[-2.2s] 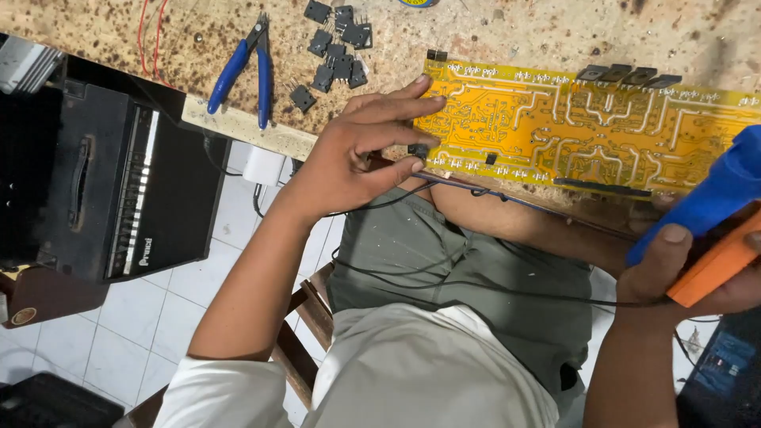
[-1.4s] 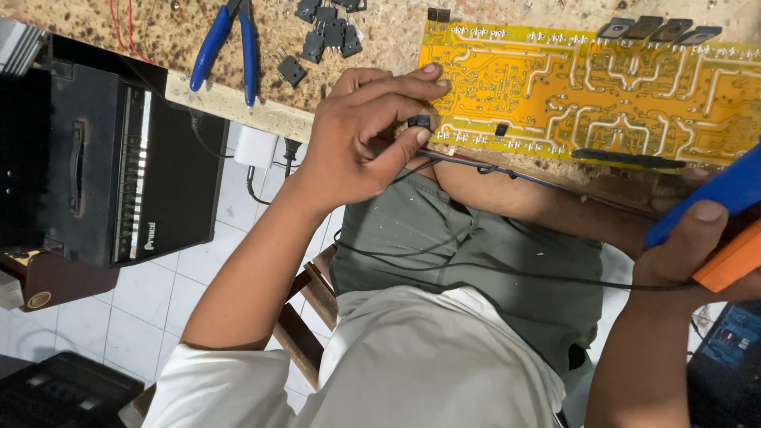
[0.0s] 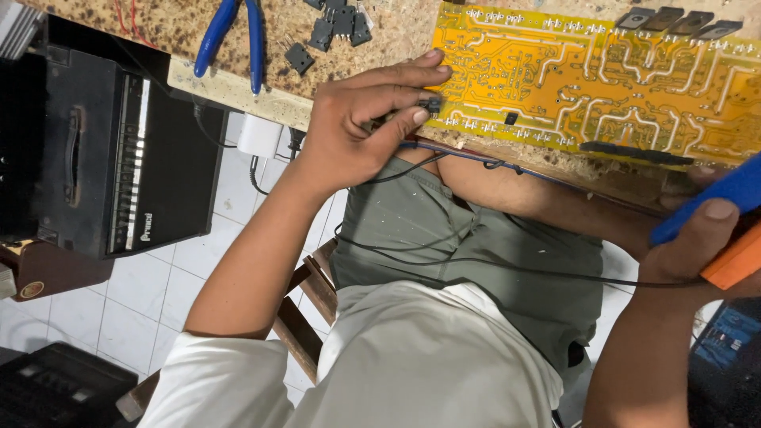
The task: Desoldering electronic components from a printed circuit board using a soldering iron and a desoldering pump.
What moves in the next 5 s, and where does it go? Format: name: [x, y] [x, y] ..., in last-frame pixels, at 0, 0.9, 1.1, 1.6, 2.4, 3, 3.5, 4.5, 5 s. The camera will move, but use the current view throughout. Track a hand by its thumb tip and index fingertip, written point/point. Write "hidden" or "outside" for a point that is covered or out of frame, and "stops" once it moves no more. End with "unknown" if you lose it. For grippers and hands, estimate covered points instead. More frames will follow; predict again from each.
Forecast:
blue and yellow desoldering pump: [728, 197] [726, 197] [727, 197] [722, 197] [741, 190] [725, 198] [729, 195] outside outside
orange soldering iron: [737, 259] [737, 258] [738, 259] [734, 260] [746, 252] [735, 260] [739, 258] outside outside
long yellow circuit board: [628, 88] [628, 87] [629, 87] [628, 87] [641, 84] [634, 82] [638, 82] [649, 92] [649, 92]
left hand: [427, 110]/[440, 106] [430, 118]/[440, 99] [436, 119]/[444, 100] [436, 113]/[446, 100] [429, 109]/[450, 91] [423, 109]/[440, 96] [420, 104]/[445, 87] [520, 126]/[524, 114] [517, 119]/[524, 116]
right hand: [707, 207]/[724, 174] [712, 203]/[716, 177] [708, 205]/[715, 179] [706, 210]/[713, 178] [714, 203]/[718, 179] [712, 208]/[706, 184] [710, 208]/[704, 181] [730, 203]/outside [730, 210]/outside

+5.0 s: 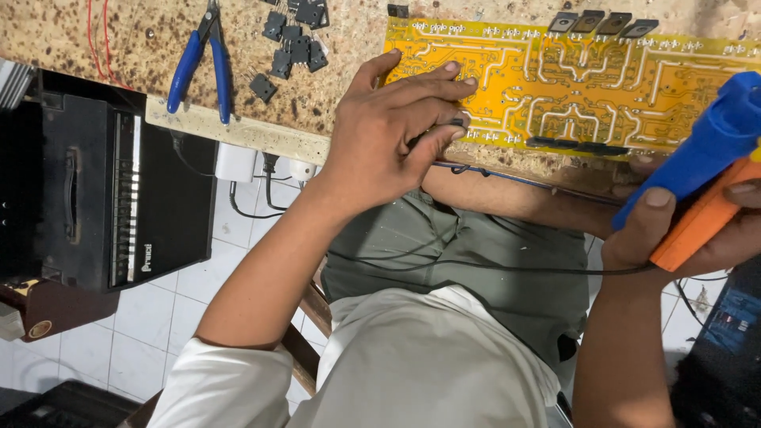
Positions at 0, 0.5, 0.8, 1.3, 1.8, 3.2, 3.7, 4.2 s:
blue and yellow desoldering pump: [717, 138] [723, 133] [717, 134] outside [581, 290] [731, 264] outside outside
orange soldering iron: [719, 202] [725, 196] [720, 198] [749, 225] [637, 328] outside outside outside
left hand: [455, 128]/[462, 125] [457, 129]/[463, 126] [447, 126]/[464, 120] [446, 121]/[476, 80] [603, 353]/[615, 261] outside outside outside
right hand: [662, 195]/[722, 189] [666, 195]/[724, 188] [667, 197]/[726, 192] [686, 215]/[754, 235] [654, 331]/[659, 321] [754, 400]/outside outside outside

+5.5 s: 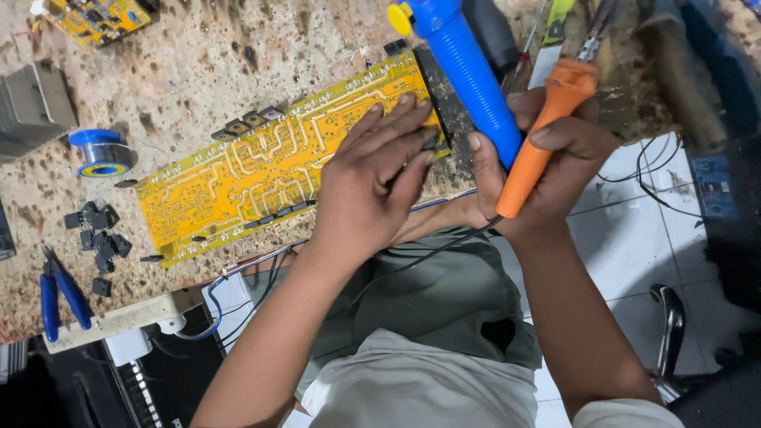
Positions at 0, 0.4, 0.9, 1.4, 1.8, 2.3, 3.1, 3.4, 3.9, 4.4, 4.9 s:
left hand: [429, 157]/[437, 137] [433, 166]/[443, 132] [445, 155]/[447, 139] [447, 157]/[439, 141] [440, 156]/[441, 132] [441, 155]/[450, 144] [442, 149]/[448, 142] [440, 146]/[453, 137] [441, 141]/[448, 138] [442, 131]/[444, 141] [344, 149]/[372, 137]

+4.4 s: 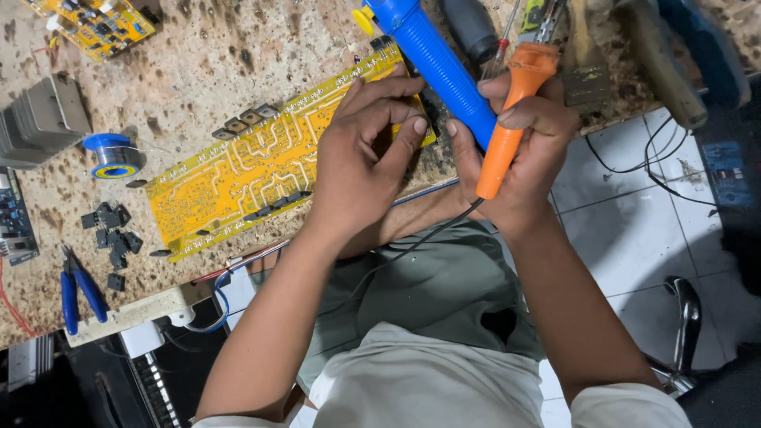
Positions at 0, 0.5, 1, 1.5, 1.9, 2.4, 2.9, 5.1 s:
blue and yellow desoldering pump: [426, 50] [427, 43] [456, 28] [443, 9] [445, 7] [441, 7] [442, 6] [368, 385]
orange soldering iron: [533, 64] [537, 64] [565, 76] [554, 67] [557, 64] [554, 61] [557, 59] [575, 297]
long yellow circuit board: [276, 159] [276, 159] [276, 159] [276, 159] [292, 161] [294, 158] [294, 156] [271, 163]
left hand: [422, 121]/[425, 130] [318, 135]/[348, 125] [285, 292]/[313, 288] [356, 77]/[343, 29] [386, 86]/[372, 56] [393, 87]/[384, 52] [396, 84]/[392, 38] [362, 404]/[350, 379]
right hand: [458, 120]/[507, 117] [462, 119]/[513, 121] [468, 138]/[534, 130] [467, 124]/[522, 123] [470, 119]/[528, 115] [469, 116]/[528, 116] [468, 115]/[529, 115] [540, 302]/[486, 339]

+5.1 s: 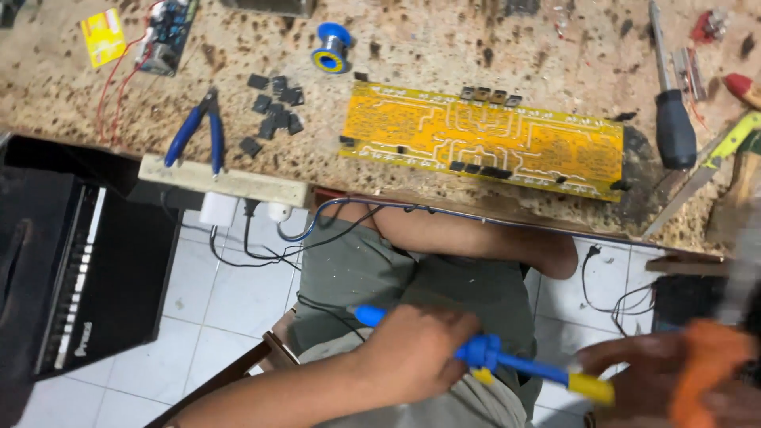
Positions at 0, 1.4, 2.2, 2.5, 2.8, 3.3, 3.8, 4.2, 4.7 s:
blue and yellow desoldering pump: [478, 352] [309, 186] [323, 168] stops
orange soldering iron: [717, 351] [522, 296] [449, 252] [436, 243] [434, 243] [433, 237] [454, 230] [480, 206] [471, 174]
left hand: [461, 366]/[462, 340] [335, 170]/[319, 150] [346, 157]/[340, 152] [346, 156]/[340, 151] [346, 156]/[342, 156] [347, 156]/[342, 157] [347, 155]/[343, 154] stops
right hand: [675, 346]/[592, 361] [532, 307]/[512, 312] [457, 279]/[447, 255] [442, 272]/[429, 255] [441, 271]/[429, 256] [442, 259]/[429, 249] [467, 247]/[459, 247] [510, 233]/[481, 228] [496, 184]/[485, 193]

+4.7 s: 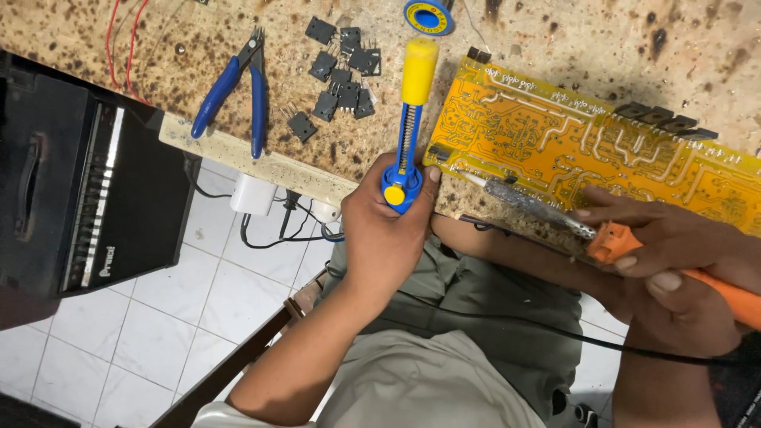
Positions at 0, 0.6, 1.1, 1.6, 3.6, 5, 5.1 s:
blue and yellow desoldering pump: [402, 177] [314, 203] [297, 204] [326, 206] [416, 251] [397, 185] [398, 185]
orange soldering iron: [614, 244] [611, 244] [608, 243] [609, 243] [656, 276] [611, 258] [612, 256]
left hand: [434, 170]/[425, 159] [303, 266]/[337, 170] [269, 315]/[306, 157] [311, 289]/[337, 170] [439, 262]/[427, 234] [428, 172]/[418, 157] [429, 170]/[419, 158]
right hand: [656, 275]/[629, 276] [651, 273]/[615, 265] [646, 274]/[613, 266] [644, 274]/[612, 266] [680, 333]/[622, 302] [653, 295]/[629, 295] [654, 286]/[630, 293]

